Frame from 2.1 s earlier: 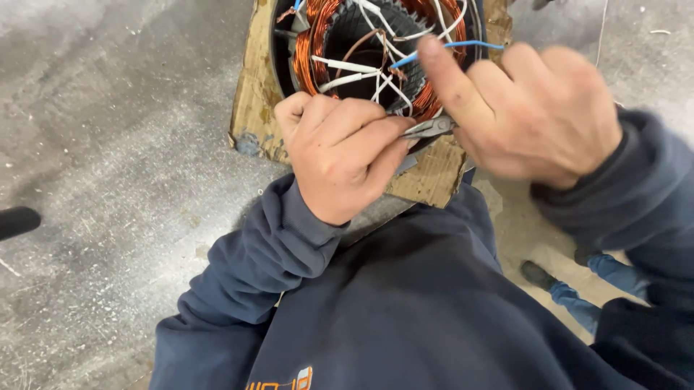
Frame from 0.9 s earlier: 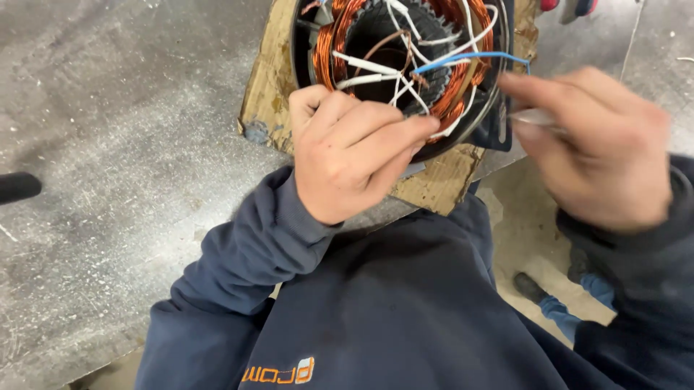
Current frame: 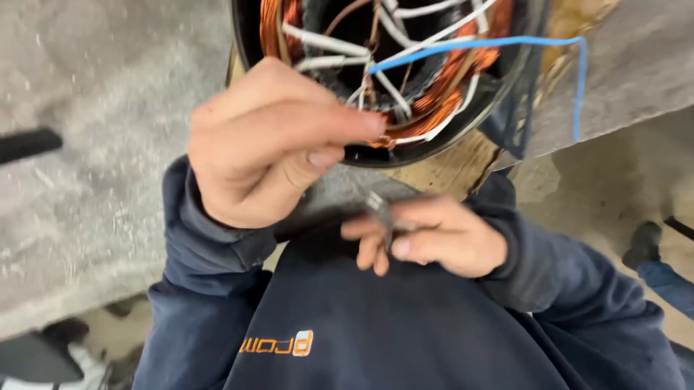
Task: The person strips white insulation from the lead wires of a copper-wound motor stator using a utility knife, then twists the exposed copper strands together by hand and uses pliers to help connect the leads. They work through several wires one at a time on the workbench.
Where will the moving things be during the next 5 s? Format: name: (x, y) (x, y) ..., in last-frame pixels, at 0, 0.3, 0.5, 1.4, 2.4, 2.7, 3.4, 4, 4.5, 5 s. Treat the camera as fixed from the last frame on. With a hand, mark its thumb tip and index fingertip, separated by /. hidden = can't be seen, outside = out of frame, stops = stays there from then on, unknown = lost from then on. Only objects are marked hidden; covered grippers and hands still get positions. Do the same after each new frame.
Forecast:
metal needle-nose pliers: (385, 217) (385, 197) (388, 188) (392, 180) (390, 184) (392, 183) (385, 186) (382, 188) (387, 184) (383, 181)
white-sleeved copper lead wire: (410, 140) (404, 127) (404, 126) (387, 135) (393, 139) (392, 140) (389, 144) stops
left hand: (351, 165)/(360, 143) (371, 161)/(368, 125) (372, 157)/(369, 121) (377, 153)/(385, 122) (385, 155)/(391, 126) (380, 159)/(388, 133) (384, 156)/(388, 129) (378, 150)/(382, 129) (380, 159)/(383, 134) (374, 152)/(377, 132)
right hand: (397, 248)/(353, 231) (409, 221)/(357, 206) (411, 212)/(356, 192) (413, 200)/(358, 197) (402, 198)/(352, 209) (405, 200)/(355, 220) (397, 203)/(350, 215) (393, 205)/(358, 225) (398, 198)/(363, 226) (398, 197)/(381, 240)

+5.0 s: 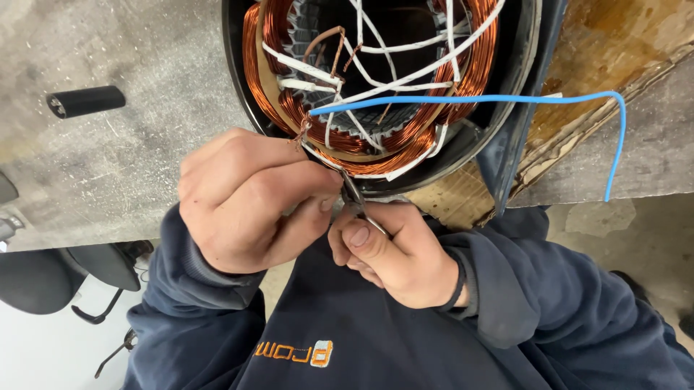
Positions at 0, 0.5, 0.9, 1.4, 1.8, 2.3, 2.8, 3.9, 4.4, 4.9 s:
metal needle-nose pliers: (357, 206) (347, 215) (348, 213) (347, 212) (341, 217) (349, 219) (536, 339) (402, 163) (401, 166) (408, 161)
white-sleeved copper lead wire: (356, 175) (353, 177) (353, 176) (354, 177) (349, 180) (352, 186) (346, 199) (348, 171) (350, 172) (354, 169)
left hand: (329, 188)/(325, 174) (323, 183)/(316, 170) (330, 189)/(322, 174) (327, 190)/(322, 176) (318, 190)/(315, 179) (320, 189)/(320, 174) (323, 207)/(317, 187) (316, 169)/(301, 166) (317, 167)/(305, 166) (320, 165)/(306, 165)
right hand: (359, 230)/(346, 261) (344, 235)/(310, 243) (341, 232)/(325, 255) (348, 233)/(309, 241) (344, 234)/(302, 247) (344, 244)/(318, 259) (512, 266)/(490, 237) (507, 177)/(462, 123) (503, 183)/(456, 126) (495, 182)/(468, 142)

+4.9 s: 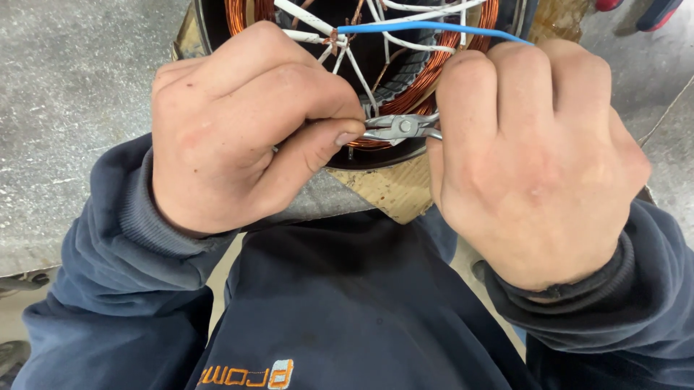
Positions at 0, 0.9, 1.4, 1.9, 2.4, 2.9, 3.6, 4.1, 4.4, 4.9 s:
metal needle-nose pliers: (412, 127) (466, 154) (555, 222) (457, 309) (444, 246) (392, 227) (426, 216) (427, 205) (424, 201) (408, 216)
white-sleeved copper lead wire: (373, 128) (382, 148) (366, 164) (365, 175) (359, 166) (378, 166) (393, 166) (392, 168) (393, 169) (389, 173)
left hand: (338, 121)/(341, 113) (349, 138)/(346, 121) (347, 174)/(344, 152) (322, 179)/(341, 166) (338, 162)/(331, 149) (341, 170)/(357, 163) (349, 165)/(367, 166) (341, 165)/(360, 165) (337, 166)/(358, 167) (345, 178)/(353, 169)
right hand: (484, 144)/(485, 101) (547, 139)/(526, 98) (518, 217)/(508, 200) (438, 319)/(401, 291) (429, 258)/(403, 211) (403, 245)/(356, 214) (443, 241)/(416, 235) (456, 225)/(468, 233) (461, 207)/(488, 219) (411, 243)/(409, 255)

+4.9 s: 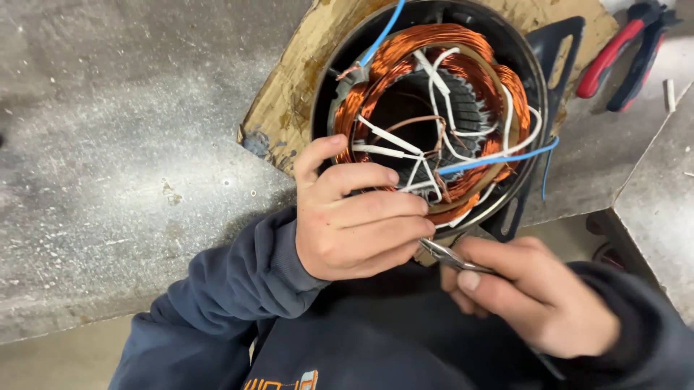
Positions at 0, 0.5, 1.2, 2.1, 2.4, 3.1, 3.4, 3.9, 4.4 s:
metal needle-nose pliers: (452, 259) (458, 298) (448, 341) (443, 267) (433, 273) outside (398, 388) outside (523, 288)
white-sleeved copper lead wire: (442, 225) (428, 230) (440, 250) (454, 237) (448, 239) (422, 248) (422, 240) (433, 252) (458, 252)
left hand: (411, 230)/(425, 225) (407, 241)/(415, 234) (407, 252)/(420, 250) (374, 236)/(391, 244) (375, 240)/(388, 247) (412, 258)/(410, 250) (417, 255)/(412, 242) (417, 242)/(429, 236) (431, 235)/(439, 239)
right hand: (459, 282)/(454, 292) (394, 288)/(369, 294) (481, 320)/(458, 312) (513, 287)/(500, 277) (494, 288)/(491, 286) (403, 342)/(374, 352) (367, 355)/(348, 363) (397, 369)/(383, 361) (501, 264)/(507, 249)

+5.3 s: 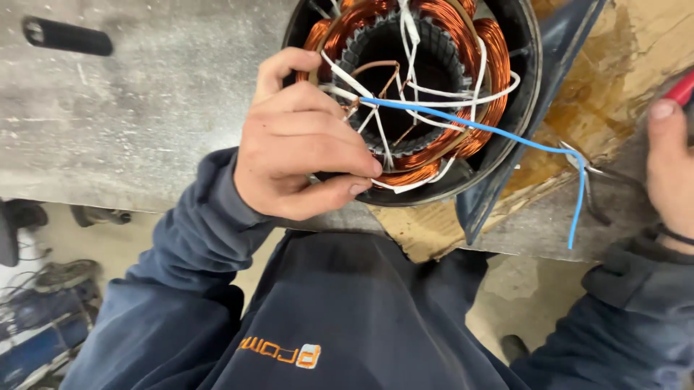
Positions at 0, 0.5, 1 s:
left hand: (364, 175)/(369, 167) (361, 154)/(374, 128) (364, 152)/(372, 147)

